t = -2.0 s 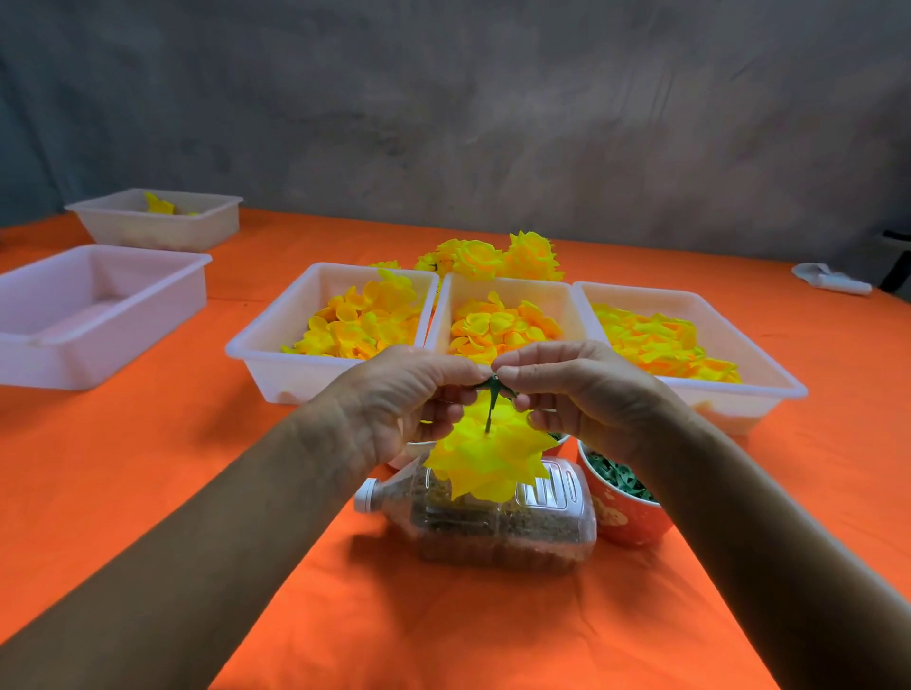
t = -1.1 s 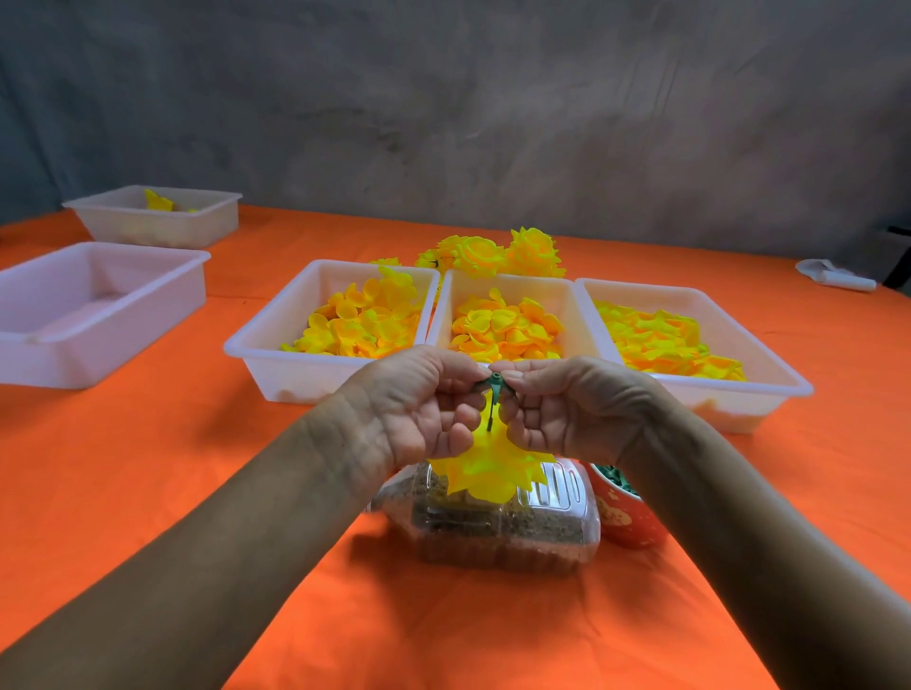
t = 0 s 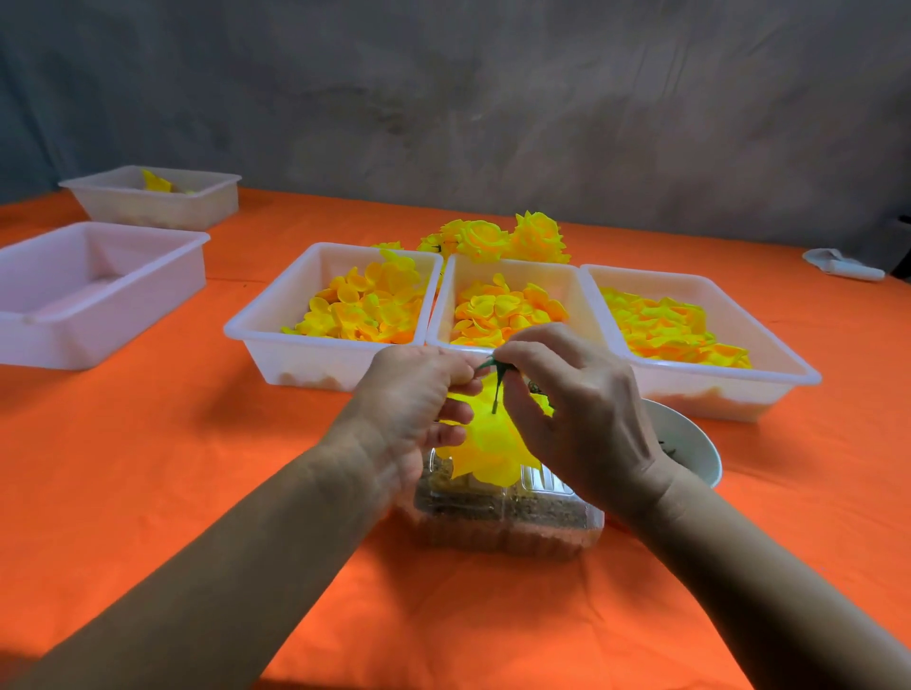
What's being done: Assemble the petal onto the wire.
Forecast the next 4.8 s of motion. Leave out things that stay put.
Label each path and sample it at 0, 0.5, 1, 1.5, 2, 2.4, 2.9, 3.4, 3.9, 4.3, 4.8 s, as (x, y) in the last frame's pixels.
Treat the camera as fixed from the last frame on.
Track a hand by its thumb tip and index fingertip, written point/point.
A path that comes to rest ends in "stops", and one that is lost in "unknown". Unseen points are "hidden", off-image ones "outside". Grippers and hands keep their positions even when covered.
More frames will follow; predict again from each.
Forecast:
green star-shaped plastic calyx: (498, 366) (490, 366) (500, 364) (501, 363) (499, 379) (492, 405) (493, 407) (496, 409) (495, 412) (494, 414) (490, 418)
left hand: (469, 368)/(491, 365) (464, 374)/(486, 369) (500, 349)/(492, 347) (493, 361)/(497, 349) (498, 368)/(488, 355) (484, 391)/(492, 392) (492, 395)/(491, 402) (490, 425)/(489, 407) (488, 377)/(469, 430) (477, 396)/(464, 403) (508, 408)/(498, 401)
right hand: (512, 361)/(504, 354) (517, 364)/(500, 358) (522, 364)/(516, 364) (521, 359)/(515, 356) (505, 378)/(502, 368) (485, 404)/(484, 403) (483, 409)/(492, 409) (492, 424)/(494, 407) (520, 429)/(522, 438) (513, 392)/(505, 388) (478, 410)/(490, 414)

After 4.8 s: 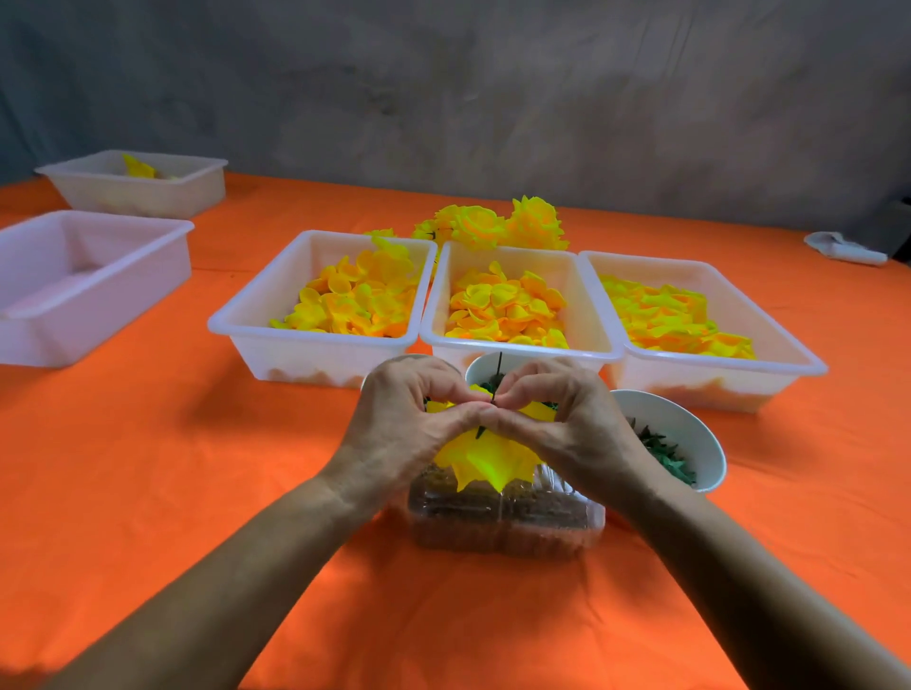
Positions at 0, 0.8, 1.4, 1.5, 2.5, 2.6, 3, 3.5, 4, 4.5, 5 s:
yellow fabric rose: (488, 445) (488, 445) (488, 445) (488, 445) (488, 445) (488, 445) (488, 445) (488, 445) (488, 445) (488, 445) (468, 427)
green star-shaped plastic calyx: (487, 420) hidden hidden hidden (485, 417) (484, 419) (484, 415) (487, 416) (485, 418) (486, 410) (487, 401)
left hand: (505, 410)/(494, 400) (509, 381)/(500, 388) (512, 376)/(501, 389) (509, 374)/(499, 384) (512, 382)/(495, 394) (512, 380)/(496, 394) (511, 377)/(498, 393) (512, 382)/(494, 397) (510, 383)/(493, 396) (509, 383)/(492, 395) (485, 333)/(473, 367)
right hand: (474, 411)/(487, 415) (466, 415)/(486, 420) (480, 391)/(492, 417) (480, 396)/(492, 413) (473, 426)/(476, 407) (470, 417)/(479, 404) (470, 412)/(479, 411) (468, 419)/(477, 404) (467, 418)/(477, 413) (473, 411)/(486, 423) (476, 385)/(484, 389)

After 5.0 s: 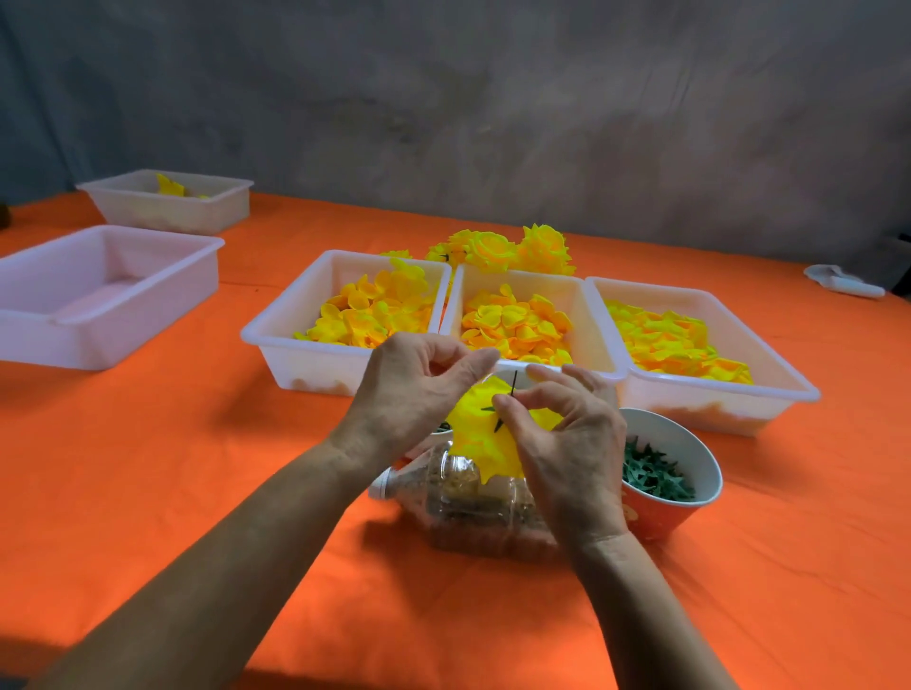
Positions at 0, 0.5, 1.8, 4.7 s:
yellow fabric rose: (494, 425) (535, 284) (553, 287) (556, 308)
green star-shaped plastic calyx: (503, 411) (563, 278) hidden hidden
left hand: (505, 348)/(490, 379) (447, 310)/(460, 305) (521, 249)/(526, 241) (519, 311)/(515, 293)
right hand: (493, 396)/(499, 400) (562, 257)/(557, 269) (533, 325)/(540, 311) unknown

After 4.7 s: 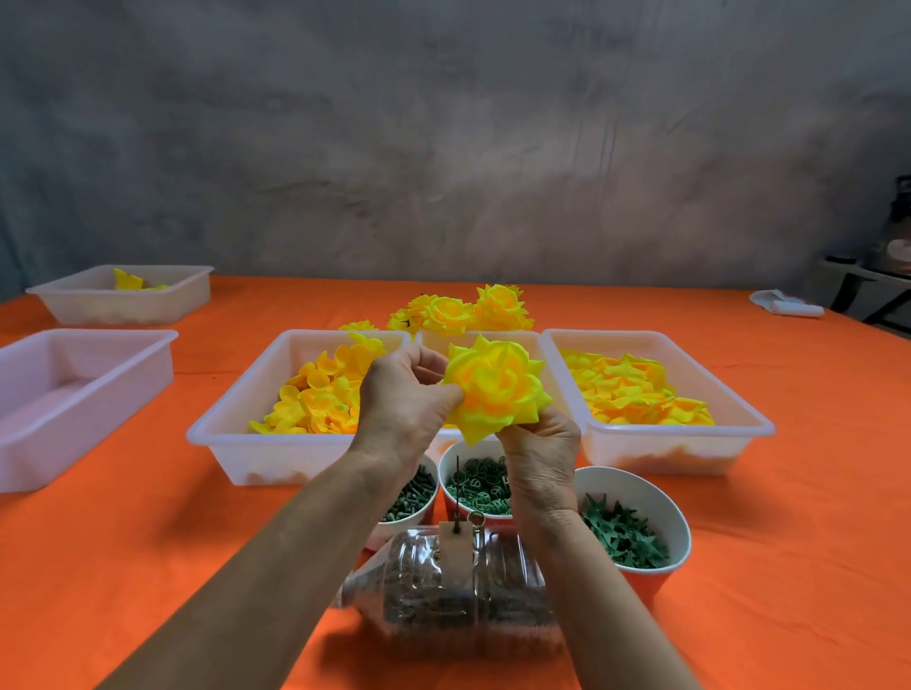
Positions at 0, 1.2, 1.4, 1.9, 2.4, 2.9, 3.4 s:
yellow fabric rose: (492, 386) (493, 378) (492, 378) (492, 381) (486, 381) (505, 345) (482, 283)
left hand: (462, 387)/(455, 371) (437, 326)/(430, 345) (444, 334)/(448, 350) (441, 339)/(444, 355) (462, 361)/(453, 356) (418, 349)/(428, 367) (410, 340)/(422, 353)

